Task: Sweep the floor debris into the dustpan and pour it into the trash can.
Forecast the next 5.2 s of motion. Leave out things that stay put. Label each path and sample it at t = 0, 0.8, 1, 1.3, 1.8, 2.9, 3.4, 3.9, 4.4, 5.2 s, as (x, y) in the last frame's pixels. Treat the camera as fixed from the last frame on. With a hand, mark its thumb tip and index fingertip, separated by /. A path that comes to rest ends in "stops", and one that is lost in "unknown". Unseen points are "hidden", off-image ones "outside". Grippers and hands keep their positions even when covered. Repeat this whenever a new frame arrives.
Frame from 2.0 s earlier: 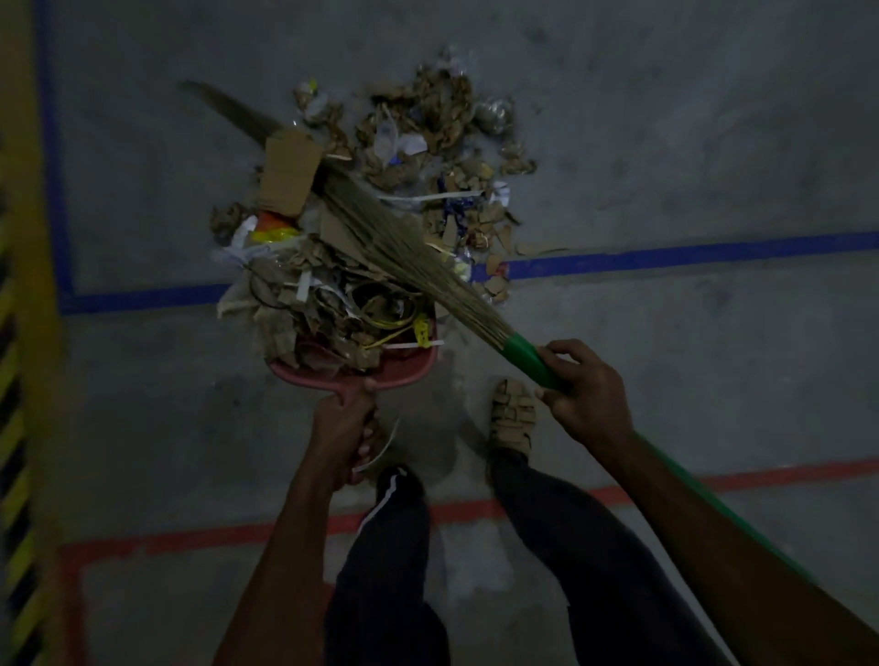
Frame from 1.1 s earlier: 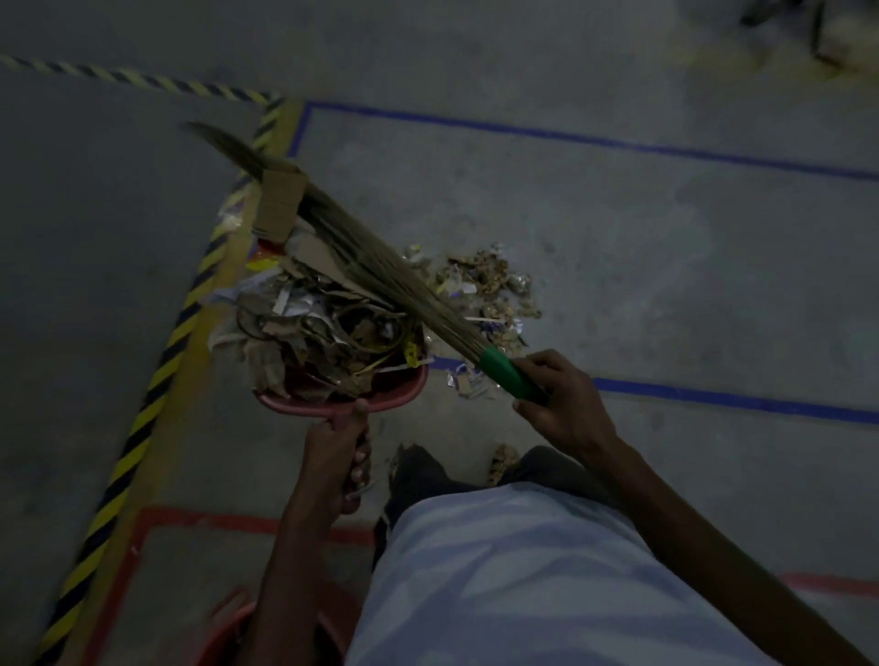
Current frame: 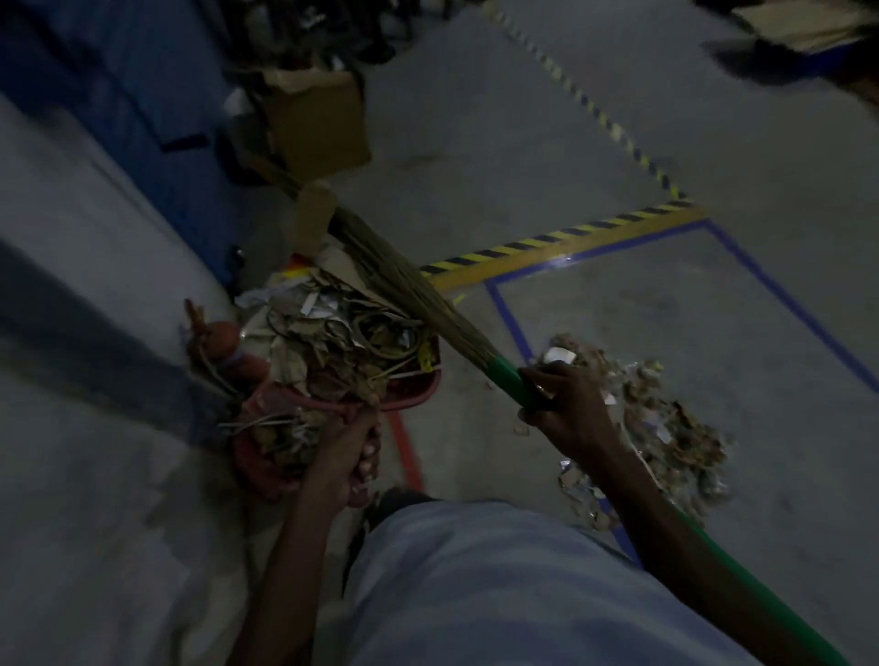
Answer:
red plastic dustpan: (360, 364) (201, 434) (205, 434) (224, 431) (227, 443) (290, 474) (308, 420) (270, 370) (267, 364) (285, 380)
grass broom with green handle: (494, 367) (298, 412) (295, 416) (295, 410) (322, 416) (446, 402) (477, 372) (403, 307) (333, 301) (348, 307)
bunch of paper scraps and straps: (343, 336) (264, 429) (271, 430) (293, 432) (310, 420) (295, 413) (295, 413) (295, 413) hidden hidden
flat brown cardboard piece: (313, 220) (159, 349) (179, 354) hidden hidden hidden hidden hidden hidden hidden
left hand: (376, 399)/(373, 435) (219, 456)/(209, 488) (224, 452)/(209, 480) (242, 445)/(227, 462) (252, 453)/(236, 471) (309, 478)/(302, 499) (340, 433)/(342, 458) (306, 372)/(311, 389) (307, 355)/(307, 356) (312, 363)/(332, 361)
right hand: (523, 417)/(519, 374) (321, 444)/(318, 415) (313, 443)/(312, 419) (311, 437)/(308, 413) (331, 449)/(341, 420) (462, 433)/(468, 406) (496, 399)/(496, 379) (422, 319)/(420, 303) (357, 294)/(346, 291) (366, 298)/(354, 297)

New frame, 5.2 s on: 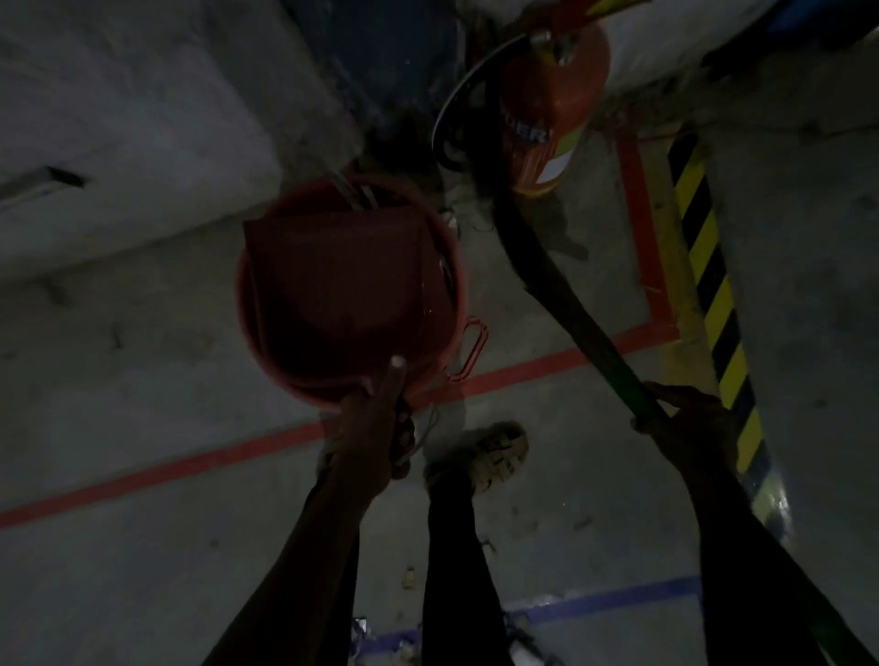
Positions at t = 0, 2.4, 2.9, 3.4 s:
grass broom with green handle: (615, 373) hidden (545, 315) (509, 255)

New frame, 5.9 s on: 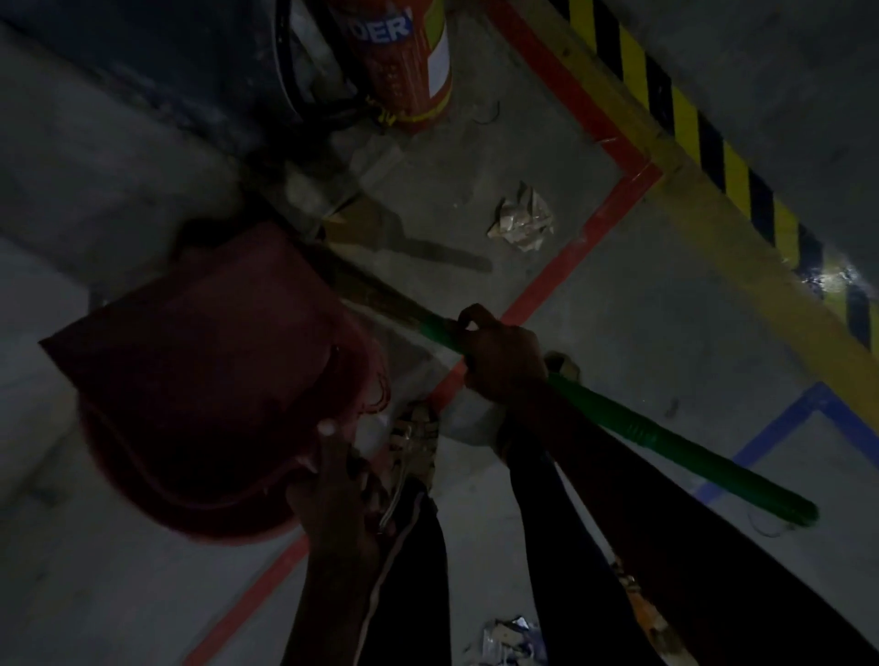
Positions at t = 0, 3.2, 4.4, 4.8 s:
red plastic dustpan: (213, 364) (439, 291) (460, 391) (427, 434)
grass broom with green handle: (429, 324) (624, 401) (641, 553) (593, 514)
flat brown cardboard piece: (354, 222) hidden (767, 428) (784, 486)
left hand: (324, 419)/(345, 478) (474, 369)/(468, 422) (472, 481)/(438, 502) (427, 508)/(402, 547)
right hand: (467, 361)/(457, 332) (617, 428)/(626, 434) (600, 564)/(600, 574) (549, 532)/(573, 523)

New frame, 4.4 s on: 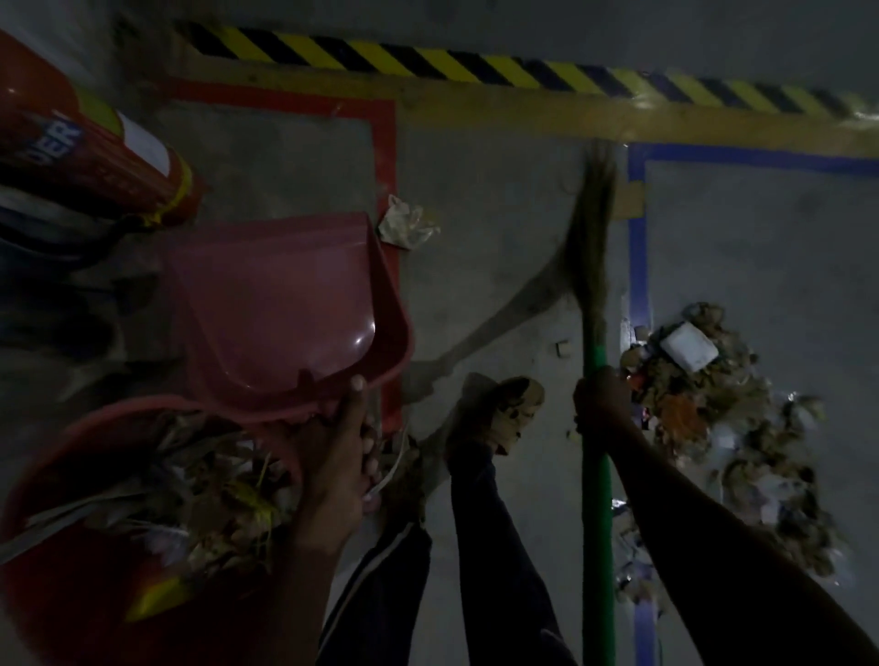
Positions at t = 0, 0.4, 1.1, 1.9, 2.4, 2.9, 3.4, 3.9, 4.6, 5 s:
red plastic dustpan: (286, 316) (297, 372) (419, 441) (496, 463) (425, 488) (487, 451) (601, 359) (545, 244) (640, 265) (673, 378)
grass broom with green handle: (595, 343) (522, 342) (612, 461) (700, 550) (496, 480) (664, 536) (690, 460) (591, 281) (705, 453) (714, 564)
pile of mixed scraps with white packet: (728, 446) (728, 446) (728, 446) (754, 501) (738, 485) (738, 485) (738, 485) (738, 485) (770, 499) (801, 535)
flat brown cardboard piece: (628, 200) (679, 228) (679, 228) (679, 228) (679, 228) (679, 228) (679, 228) (679, 228) (788, 337) outside
crumpled whitish paper: (408, 222) (408, 222) (644, 280) (729, 329) (729, 329) (729, 329) (729, 329) (729, 329) (848, 360) (843, 387)
left hand: (356, 372)/(366, 421) (364, 435)/(371, 482) (471, 510)/(457, 547) (514, 533)/(508, 584) (462, 549)/(454, 585) (502, 524)/(502, 570) (612, 432)/(600, 469) (564, 312)/(542, 343) (641, 331)/(601, 357) (654, 443)/(629, 469)
right hand: (578, 380)/(587, 388) (505, 384)/(520, 364) (607, 490)/(611, 475) (679, 586)/(691, 565) (495, 526)/(505, 491) (651, 577)/(662, 556) (671, 510)/(684, 484) (583, 308)/(587, 294) (684, 467)/(683, 465) (689, 578)/(687, 573)

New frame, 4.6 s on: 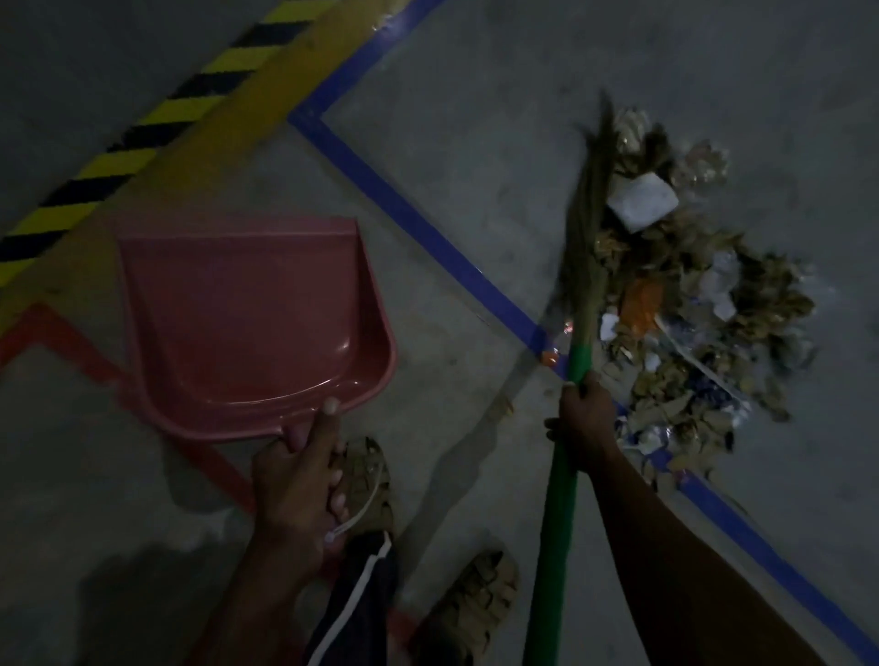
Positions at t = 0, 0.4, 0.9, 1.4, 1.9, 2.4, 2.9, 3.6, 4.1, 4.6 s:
red plastic dustpan: (254, 327) (403, 404) (522, 466) (498, 538) (486, 526) (487, 438) (599, 159) (641, 88) (693, 165) (722, 317)
grass broom with green handle: (580, 352) (677, 445) (734, 536) (595, 605) (694, 538) (666, 497) (680, 253) (715, 213) (729, 364) (784, 473)
pile of mixed scraps with white packet: (694, 302) (739, 320) (817, 389) (831, 484) (757, 375) (718, 320) (718, 320) (737, 299) (746, 361) (761, 384)
flat brown cardboard piece: (554, 172) (706, 201) (822, 289) hidden hidden hidden hidden hidden hidden hidden
crumpled whitish paper: (629, 130) (651, 150) (695, 290) stops
left hand: (326, 390)/(329, 440) (453, 481)/(453, 534) (555, 553)/(536, 590) (529, 620)/outside (520, 611)/outside (523, 530)/(521, 589) (617, 264)/(592, 316) (657, 177)/(631, 221) (697, 259)/(671, 307) (718, 426)/(680, 482)
right hand: (570, 388)/(574, 378) (664, 484)/(665, 471) (725, 599)/(742, 567) outside/(611, 629) (680, 592)/(703, 560) (650, 561)/(675, 525) (673, 298)/(685, 279) (699, 235)/(689, 237) (704, 388)/(694, 383) (755, 516)/(748, 497)

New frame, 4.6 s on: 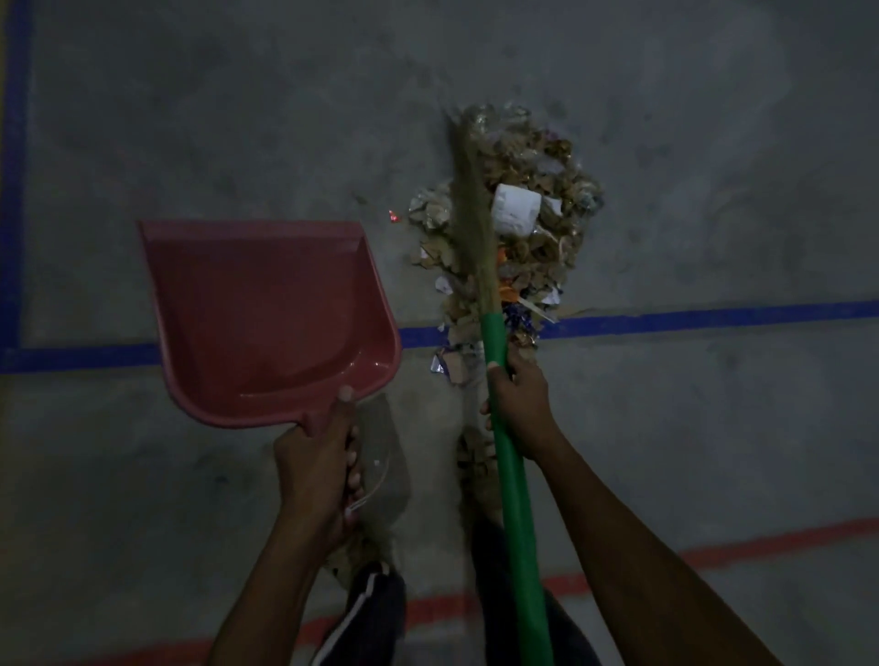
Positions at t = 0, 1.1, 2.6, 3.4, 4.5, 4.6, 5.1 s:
red plastic dustpan: (271, 323) (408, 441) (691, 356) (648, 223) outside outside outside
grass broom with green handle: (493, 320) (569, 361) (715, 307) (700, 193) (709, 14) (694, 8) outside
pile of mixed scraps with white packet: (515, 227) (506, 211) (502, 201) (476, 193) (467, 273) stops
left hand: (344, 381)/(351, 437) (486, 466)/(499, 497) (746, 359)/(756, 383) (696, 246)/(718, 272) (708, 23)/(702, 68) (691, 15)/(691, 56) outside
right hand: (496, 365)/(490, 353) (595, 401)/(594, 367) (766, 329)/(737, 307) (730, 218)/(712, 197) (725, 59)/(723, 27) (711, 53)/(709, 22) outside

